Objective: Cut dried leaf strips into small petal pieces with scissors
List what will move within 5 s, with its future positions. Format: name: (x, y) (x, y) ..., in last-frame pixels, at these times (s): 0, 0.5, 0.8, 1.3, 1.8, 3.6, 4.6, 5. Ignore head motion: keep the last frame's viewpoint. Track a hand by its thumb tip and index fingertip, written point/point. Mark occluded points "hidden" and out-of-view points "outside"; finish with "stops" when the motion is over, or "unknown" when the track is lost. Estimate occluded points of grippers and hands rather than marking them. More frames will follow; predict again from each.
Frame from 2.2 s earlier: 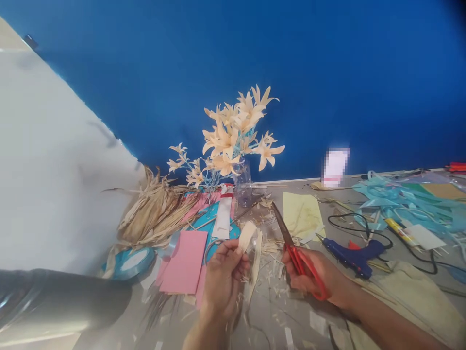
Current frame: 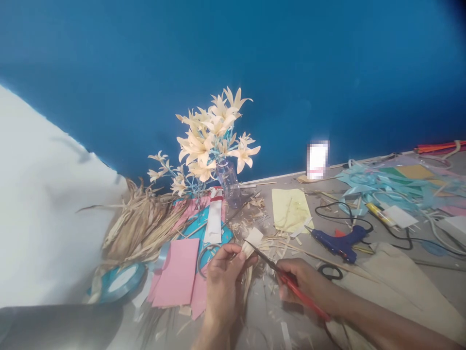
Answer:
red-handled scissors: (285, 277) (281, 280) (281, 280) (283, 276) (289, 271) (446, 284) (433, 265) (433, 265)
long dried leaf strip: (248, 270) (246, 261) (247, 262) (245, 261) (249, 276) stops
small dried leaf piece: hidden hidden hidden hidden (254, 236) hidden (269, 262) (274, 259)
left hand: (244, 252)/(241, 253) (236, 235)/(244, 248) (249, 243)/(241, 252) (245, 231)/(247, 247) (256, 249)/(250, 257) unknown
right hand: (277, 296)/(291, 290) (275, 299)/(289, 297) (276, 297)/(291, 294) (280, 290)/(293, 285) (278, 283)/(294, 282) (462, 292)/outside (268, 270)/(276, 267) (270, 262)/(278, 258)

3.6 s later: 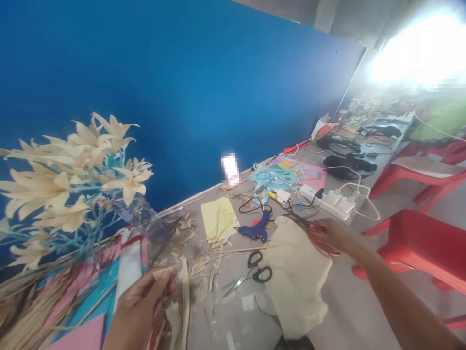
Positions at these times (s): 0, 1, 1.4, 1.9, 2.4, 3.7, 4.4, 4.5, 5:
red-handled scissors: (309, 229) (300, 223) stops
black-handled scissors: (249, 273) (249, 273) (249, 273) (249, 273) (249, 273) (249, 273) (254, 266) (233, 259) (207, 296)
small dried leaf piece: hidden (196, 287) (201, 281) (201, 277) (205, 293) (181, 278) (177, 283) (180, 287) (161, 291)
right hand: (314, 231)/(321, 235) (191, 297)/(203, 289) (196, 287)/(207, 277) (196, 282)/(208, 275) (203, 284)/(217, 278) (240, 257)/(245, 262) (256, 265)/(258, 269) (241, 279)/(239, 275) (213, 310)/(211, 305)

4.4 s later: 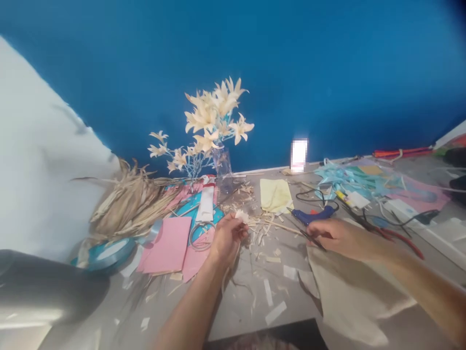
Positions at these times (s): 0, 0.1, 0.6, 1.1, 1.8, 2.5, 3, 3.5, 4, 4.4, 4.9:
black-handled scissors: (309, 236) (295, 216) (265, 232) (260, 240) (261, 242) (265, 226) (265, 229) (272, 219) (276, 219) stops
small dried leaf piece: (241, 216) (244, 218) (233, 212) (238, 217) (238, 221) hidden hidden (260, 237) (266, 237) stops
left hand: (245, 220)/(241, 221) (245, 219)/(242, 220) (235, 214)/(233, 217) (239, 219)/(237, 224) (241, 221)/(238, 226) (225, 222)/(227, 226) (234, 226)/(239, 230) (261, 236)/(258, 239) (263, 236)/(260, 241) stops
right hand: (309, 238)/(309, 244) (297, 236)/(292, 235) (269, 243)/(261, 245) (257, 254)/(265, 255) (258, 258)/(271, 259) (259, 238)/(274, 246) (259, 242)/(272, 248) (261, 235)/(263, 231) (266, 235)/(270, 233) (261, 237)/(266, 234) (265, 234)/(268, 232)

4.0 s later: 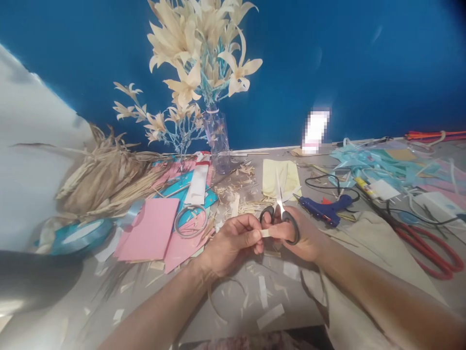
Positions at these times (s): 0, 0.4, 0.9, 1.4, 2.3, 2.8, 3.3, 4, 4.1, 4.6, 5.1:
black-handled scissors: (280, 211) (280, 212) (281, 211) (283, 214) (256, 239) (257, 238) (256, 237) (257, 239) (257, 240) (265, 238) (265, 246)
small dried leaf piece: (265, 233) (264, 229) (263, 233) (265, 230) (239, 207) (240, 207) (239, 207) (238, 207) (238, 208) (233, 214) (234, 221)
left hand: (262, 232)/(258, 236) (264, 231)/(258, 237) (263, 232)/(259, 238) (264, 232)/(258, 236) (243, 211)/(239, 220) (246, 215)/(240, 219) (245, 215)/(239, 219) (242, 213)/(238, 221) (242, 213)/(238, 221) (232, 215)/(229, 219) (230, 223)/(229, 226)
right hand: (266, 231)/(271, 227) (259, 234)/(266, 228) (264, 230)/(268, 226) (262, 235)/(266, 227) (260, 252)/(261, 267) (258, 252)/(264, 270) (257, 251)/(264, 267) (255, 254)/(265, 269) (254, 255)/(267, 270) (273, 249)/(271, 268) (274, 264)/(279, 277)

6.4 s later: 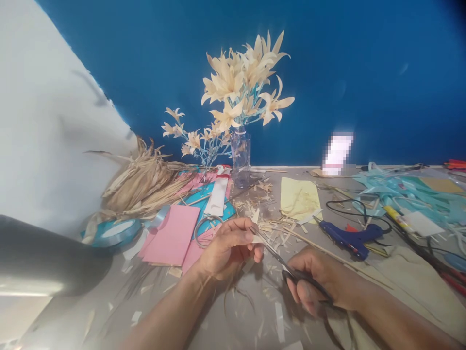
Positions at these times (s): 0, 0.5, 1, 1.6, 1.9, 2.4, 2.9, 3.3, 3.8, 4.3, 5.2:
black-handled scissors: (288, 268) (288, 267) (290, 263) (306, 237) (308, 239) (278, 258) (279, 259) (282, 257) (283, 268) (284, 262) (284, 264)
small dried leaf piece: (257, 239) (255, 233) (256, 236) (279, 253) (281, 242) (260, 225) (258, 227) (260, 235) (258, 238) (259, 229) (260, 232)
left hand: (255, 239)/(253, 240) (254, 230)/(248, 234) (252, 231)/(246, 235) (276, 246)/(271, 251) (286, 251)/(280, 247) (263, 230)/(258, 238) (263, 231)/(258, 236) (263, 236)/(260, 239) (259, 239)/(254, 239) (258, 230)/(252, 233) (258, 229)/(254, 233)
right hand: (296, 291)/(302, 304) (291, 290)/(301, 299) (288, 281)/(304, 296) (287, 257)/(285, 250) (278, 249)/(287, 246) (276, 272)/(286, 291) (276, 273)/(294, 298) (285, 268)/(292, 294) (285, 292)/(297, 302) (281, 284)/(291, 293) (288, 280)/(296, 303)

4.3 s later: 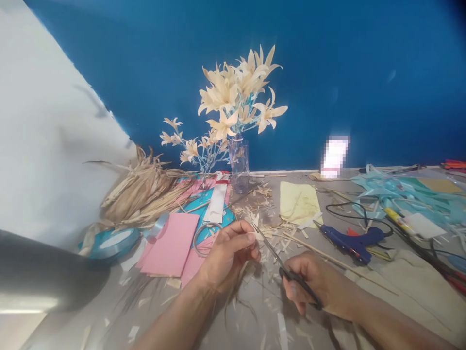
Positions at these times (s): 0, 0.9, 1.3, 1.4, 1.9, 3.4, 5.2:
black-handled scissors: (285, 270) (285, 272) (284, 273) (284, 273) (284, 266) (311, 231) (296, 228)
long dried leaf strip: (238, 275) (238, 275) (238, 275) (238, 275) (238, 275) (238, 275) (244, 236)
left hand: (257, 237)/(251, 241) (258, 236)/(253, 240) (261, 242)/(254, 246) (260, 242)/(253, 247) (258, 237)/(253, 239) (267, 185)/(264, 192) (244, 227)/(240, 235)
right hand: (282, 294)/(294, 302) (289, 289)/(299, 314) (283, 295)/(299, 312) (281, 296)/(299, 311) (283, 276)/(292, 303) (301, 249)/(300, 249) (287, 247)/(291, 245)

